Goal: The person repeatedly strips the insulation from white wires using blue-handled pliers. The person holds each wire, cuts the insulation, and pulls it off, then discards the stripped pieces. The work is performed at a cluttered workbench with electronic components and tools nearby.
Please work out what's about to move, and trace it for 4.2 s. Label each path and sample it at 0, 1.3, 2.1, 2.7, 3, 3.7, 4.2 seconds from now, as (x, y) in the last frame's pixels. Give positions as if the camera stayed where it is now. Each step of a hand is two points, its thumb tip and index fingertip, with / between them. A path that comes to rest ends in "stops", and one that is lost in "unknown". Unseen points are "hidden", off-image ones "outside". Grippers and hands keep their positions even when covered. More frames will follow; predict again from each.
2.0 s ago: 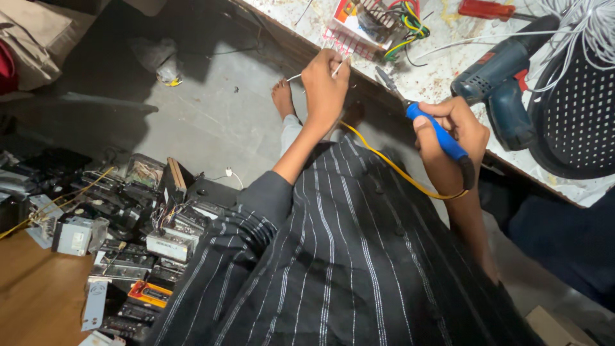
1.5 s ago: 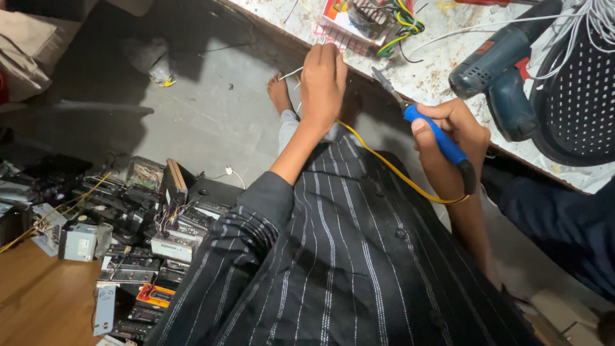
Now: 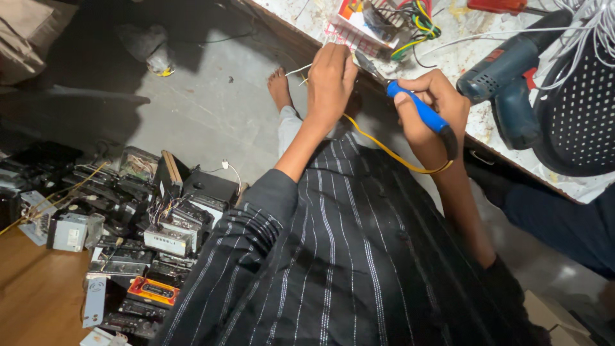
blue-handled soldering iron: (407, 99) (404, 98) (413, 107) (421, 110) (423, 112) (473, 111) (500, 128)
short white wire: hidden hidden hidden hidden (336, 45) (352, 78) (352, 78)
left hand: (351, 58)/(346, 56) (352, 60)/(349, 54) (352, 60)/(350, 54) (354, 59)/(349, 58) (354, 62)/(350, 58) outside outside
right hand: (401, 94)/(404, 91) (397, 92)/(401, 89) (407, 99)/(411, 98) (415, 102)/(420, 100) (417, 105)/(422, 104) (469, 107)/(472, 99) (501, 127)/(501, 121)

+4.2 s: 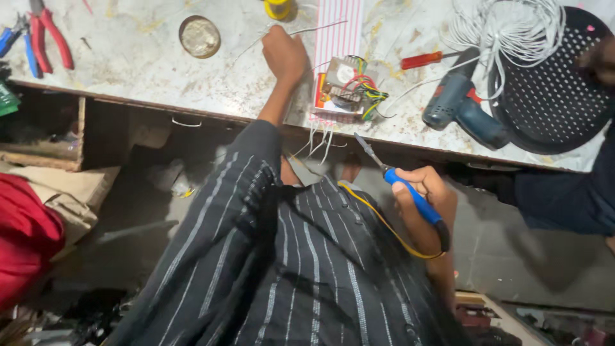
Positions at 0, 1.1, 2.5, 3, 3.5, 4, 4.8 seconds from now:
blue-handled soldering iron: (400, 184) (262, 165) (244, 143) (298, 172) (340, 194) (342, 193) (337, 190)
short white wire: (300, 32) (179, 194) (193, 181) (216, 158) (285, 146) (277, 148) (273, 144)
left hand: (297, 34)/(288, 38) (167, 174)/(170, 171) (184, 161)/(187, 156) (213, 153)/(217, 150) (281, 153)/(279, 145) (275, 149)/(273, 146) (272, 147)/(268, 145)
right hand: (398, 184)/(400, 177) (254, 162)/(256, 155) (237, 139)/(239, 137) (294, 173)/(294, 166) (336, 193)/(336, 186) (338, 193)/(339, 186) (333, 190)/(334, 183)

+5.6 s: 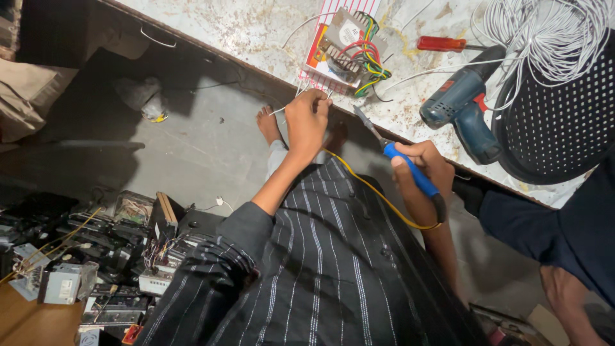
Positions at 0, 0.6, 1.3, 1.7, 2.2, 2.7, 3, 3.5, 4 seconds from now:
blue-handled soldering iron: (401, 160) (400, 157) (408, 164) (406, 164) (404, 164) (388, 149) (379, 140) (375, 136) (369, 130)
short white wire: (329, 96) (333, 130) (327, 127) (332, 97) (326, 147) (328, 134) stops
right hand: (396, 157)/(399, 151) (396, 156)/(398, 149) (403, 163)/(406, 156) (401, 163)/(404, 155) (399, 162)/(404, 155) (384, 146)/(387, 140) (374, 136)/(378, 131) (371, 133)/(375, 128) (364, 127)/(368, 123)

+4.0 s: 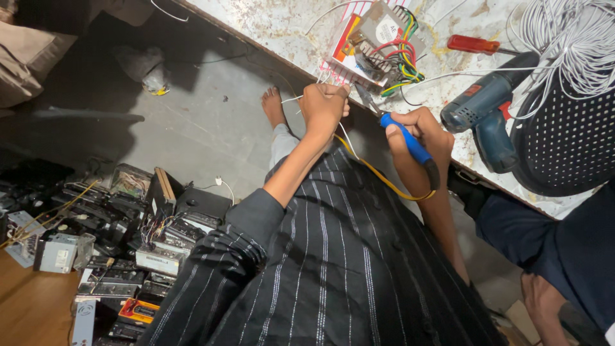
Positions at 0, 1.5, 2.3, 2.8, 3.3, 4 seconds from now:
blue-handled soldering iron: (396, 129) (403, 142) (407, 143) stops
short white wire: (343, 130) (343, 130) (341, 131) (341, 153) (333, 151) (344, 126)
left hand: (347, 85)/(345, 95) (347, 85)/(345, 93) (347, 85)/(346, 94) (342, 89)/(335, 88) (333, 83)/(329, 84) (328, 79)/(324, 81)
right hand: (391, 125)/(395, 121) (398, 138)/(404, 134) stops

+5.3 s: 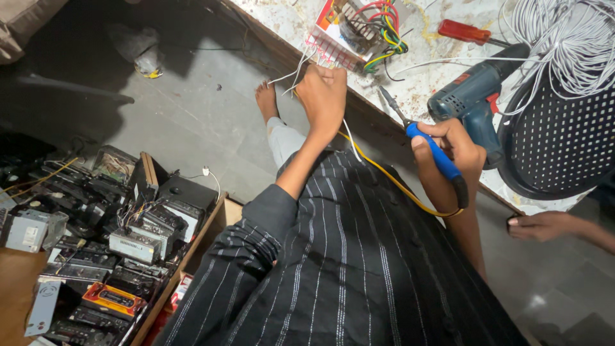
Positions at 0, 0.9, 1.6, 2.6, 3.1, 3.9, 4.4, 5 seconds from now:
blue-handled soldering iron: (423, 141) (430, 150) (337, 61) (316, 40) (314, 41) (319, 42) (319, 40) (420, 129)
short white wire: (346, 126) (354, 122) (393, 166) hidden hidden hidden (381, 149) (364, 123)
left hand: (339, 68)/(332, 75) (346, 73)/(345, 81) (353, 77)/(362, 79) (319, 72)/(329, 67) (318, 66)/(331, 60) (317, 69)/(330, 61) (331, 68)/(344, 63) (359, 88)/(365, 92)
right hand: (418, 135)/(423, 129) (425, 147)/(431, 137) (331, 64)/(337, 55) (308, 41)/(315, 32) (307, 41)/(313, 34) (312, 41)/(318, 35) (313, 38)/(318, 34) (411, 127)/(421, 114)

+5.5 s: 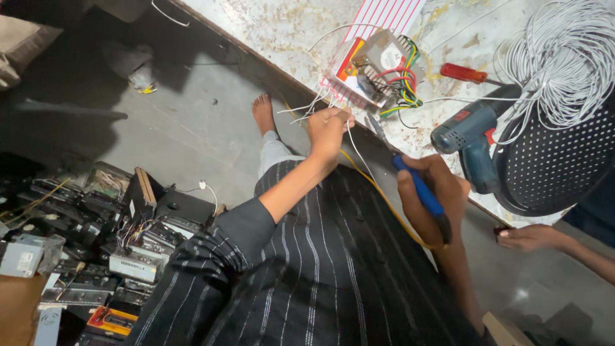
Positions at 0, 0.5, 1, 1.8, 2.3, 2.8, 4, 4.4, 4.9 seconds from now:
blue-handled soldering iron: (407, 173) (393, 156) (385, 148) (384, 145) (383, 144) (384, 147) (407, 177) (409, 183) (445, 215)
left hand: (348, 109)/(352, 114) (344, 107)/(349, 111) (344, 106)/(349, 109) (345, 107)/(349, 109) (344, 106)/(349, 109) (345, 107)/(350, 110) (346, 108)/(350, 111) (348, 106)/(350, 110) (290, 122)/(291, 123)
right hand: (403, 168)/(409, 162) (387, 151)/(393, 148) (380, 143)/(385, 139) (378, 141)/(384, 138) (378, 142)/(383, 138) (379, 143)/(384, 140) (402, 171)/(406, 168) (403, 179)/(408, 174) (444, 215)/(449, 201)

